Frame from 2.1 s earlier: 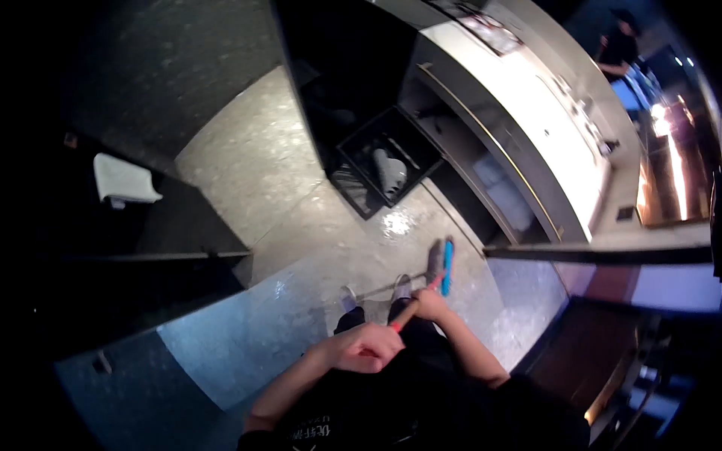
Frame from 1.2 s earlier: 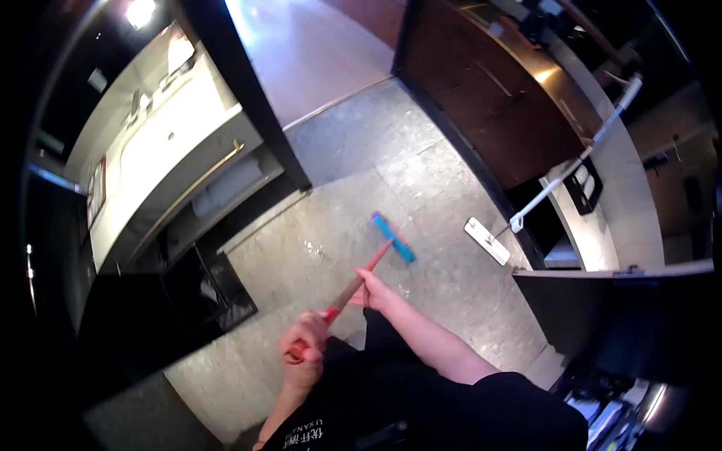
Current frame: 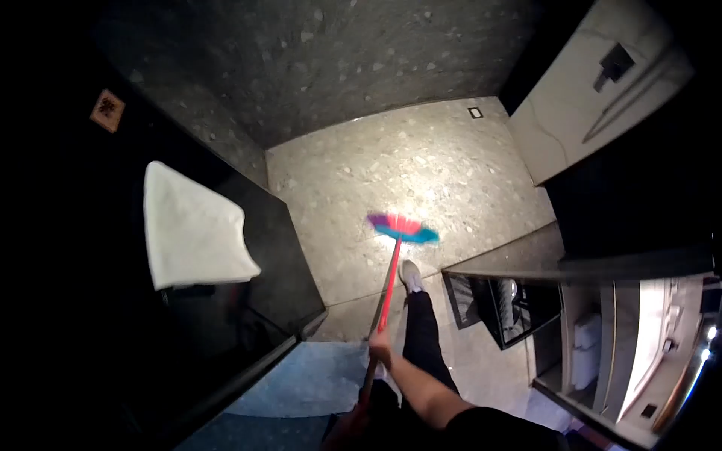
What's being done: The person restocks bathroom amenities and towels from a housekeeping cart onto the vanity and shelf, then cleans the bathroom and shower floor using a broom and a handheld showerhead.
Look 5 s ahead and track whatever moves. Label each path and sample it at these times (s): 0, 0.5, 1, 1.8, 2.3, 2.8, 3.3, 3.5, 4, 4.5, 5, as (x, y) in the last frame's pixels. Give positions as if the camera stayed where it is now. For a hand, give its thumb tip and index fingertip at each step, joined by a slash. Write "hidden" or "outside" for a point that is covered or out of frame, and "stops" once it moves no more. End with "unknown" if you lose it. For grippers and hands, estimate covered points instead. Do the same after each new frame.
red-handled broom with blue head: (387, 304) (334, 206) (354, 128) (341, 133) (414, 113) (456, 107) (473, 100) (488, 117) (481, 115) (476, 158) (452, 163)
left hand: (360, 403)/(371, 404) (321, 295)/(320, 292) (307, 162)/(321, 163) (300, 169)/(309, 178) (387, 115)/(393, 129) (428, 109)/(430, 104) (444, 78)/(442, 89) (464, 92)/(459, 104) (459, 86)/(462, 100) (447, 109)/(440, 122) (402, 154)/(405, 158)
right hand: (373, 329)/(378, 324) (323, 246)/(334, 242) (356, 156)/(359, 158) (331, 163)/(336, 167) (407, 135)/(409, 140) (442, 122)/(443, 122) (457, 112)/(458, 114) (473, 130)/(473, 131) (460, 122)/(459, 124) (450, 177)/(449, 181) (414, 188)/(412, 191)

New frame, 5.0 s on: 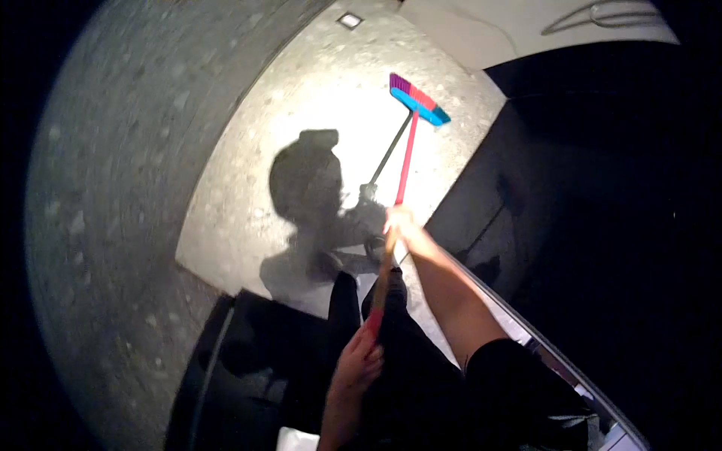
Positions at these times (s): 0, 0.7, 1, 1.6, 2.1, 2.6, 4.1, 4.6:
red-handled broom with blue head: (399, 203) (434, 292) (403, 347) (394, 382) (365, 368) (273, 260) (245, 327) (366, 221)
left hand: (371, 345)/(369, 325) (436, 399)/(437, 390) (439, 434)/(441, 425) (442, 443)/(444, 434) (424, 433)/(430, 426) (357, 368)/(357, 349) (336, 396)/(339, 380) (386, 353)/(396, 344)
right hand: (363, 238)/(364, 245) (424, 303)/(426, 306) (408, 366)/(412, 357) (413, 388)/(412, 379) (395, 378)/(392, 368) (285, 269)/(292, 270) (262, 325)/(263, 318) (365, 223)/(367, 229)

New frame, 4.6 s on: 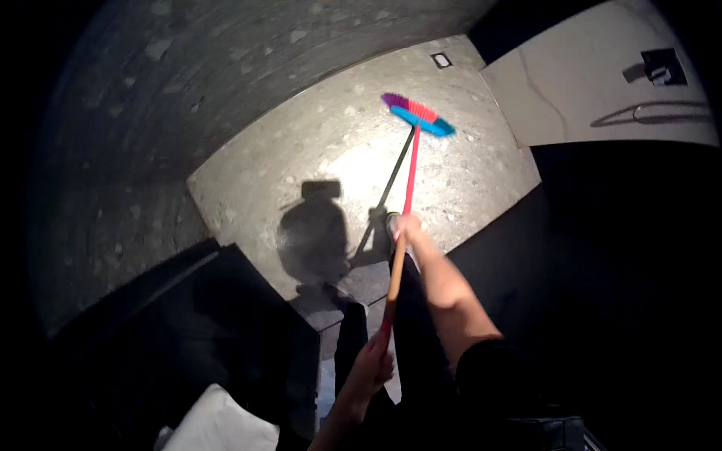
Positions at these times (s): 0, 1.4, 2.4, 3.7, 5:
red-handled broom with blue head: (407, 210) (440, 229) (293, 206) (491, 207) (404, 359)
left hand: (381, 339)/(392, 336) (402, 318)/(401, 317) (276, 372)/(300, 376) (483, 270)/(477, 273) outside
right hand: (396, 222)/(395, 227) (401, 244)/(402, 249) (284, 233)/(292, 226) (453, 220)/(451, 226) (384, 371)/(389, 365)

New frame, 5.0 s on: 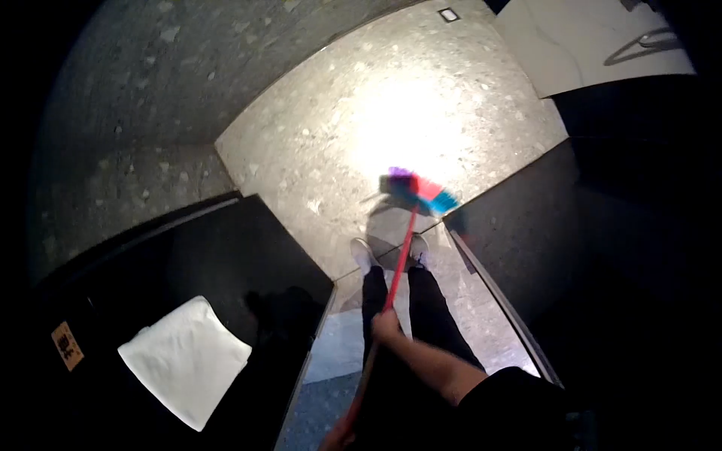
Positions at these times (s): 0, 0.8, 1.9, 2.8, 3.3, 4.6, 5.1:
red-handled broom with blue head: (391, 295) (331, 338) (378, 315) (405, 165) (485, 87) hidden hidden
left hand: (347, 405)/(356, 406) (341, 434)/(349, 435) (367, 426)/(380, 425) (336, 267)/(346, 264) (457, 106)/(455, 120) unknown
right hand: (377, 314)/(385, 309) (344, 359)/(349, 350) (381, 339)/(387, 330) (388, 194)/(392, 197) (441, 125)/(441, 131) unknown

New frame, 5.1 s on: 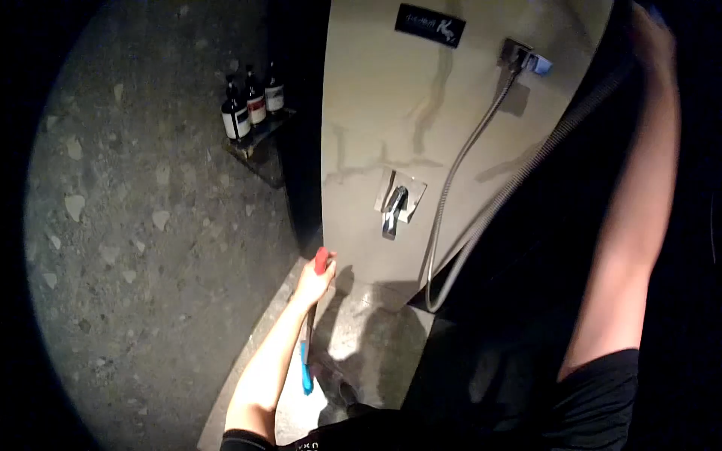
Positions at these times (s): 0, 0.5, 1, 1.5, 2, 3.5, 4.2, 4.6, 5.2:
red-handled broom with blue head: (309, 327) (380, 228) (362, 291) (345, 349) outside hidden hidden hidden hidden
square handheld showerhead with hose: hidden (490, 339) (476, 351) (472, 364) outside outside outside outside outside
chrome shower faucet lever: (394, 210) (395, 205) (400, 204) (403, 222) stops
left hand: (336, 263)/(336, 255) (392, 234)/(378, 220) (394, 228)/(382, 222) (345, 297)/(344, 286) unknown
right hand: (627, 7)/(638, 17) (451, 361)/(457, 365) (441, 373)/(447, 377) (439, 389)/(444, 393) outside outside outside outside outside

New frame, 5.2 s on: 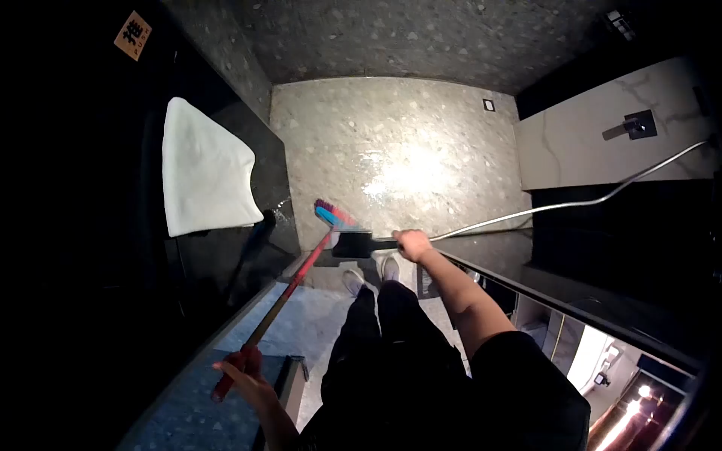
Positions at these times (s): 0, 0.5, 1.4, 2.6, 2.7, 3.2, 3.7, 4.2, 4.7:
red-handled broom with blue head: (287, 293) (303, 234) (331, 52) (367, 38) (364, 38) (384, 51) (377, 48) (371, 22) (485, 44)
square handheld showerhead with hose: (357, 244) (357, 174) (418, 81) (458, 122) (450, 152) (469, 210) (481, 144) (451, 94) (512, 129)
left hand: (217, 364)/(236, 355) (229, 332)/(253, 320) (240, 54)/(259, 75) (326, 9)/(321, 22) (326, 10)/(320, 22) (351, 18)/(341, 30) (345, 17)/(336, 28) outside outside/(454, 10)
right hand: (402, 246)/(399, 239) (400, 178)/(397, 175) (444, 104)/(444, 104) (483, 147)/(485, 146) (484, 176)/(482, 175) (500, 234)/(499, 232) (502, 174)/(504, 173) (473, 125)/(474, 124) (514, 160)/(517, 160)

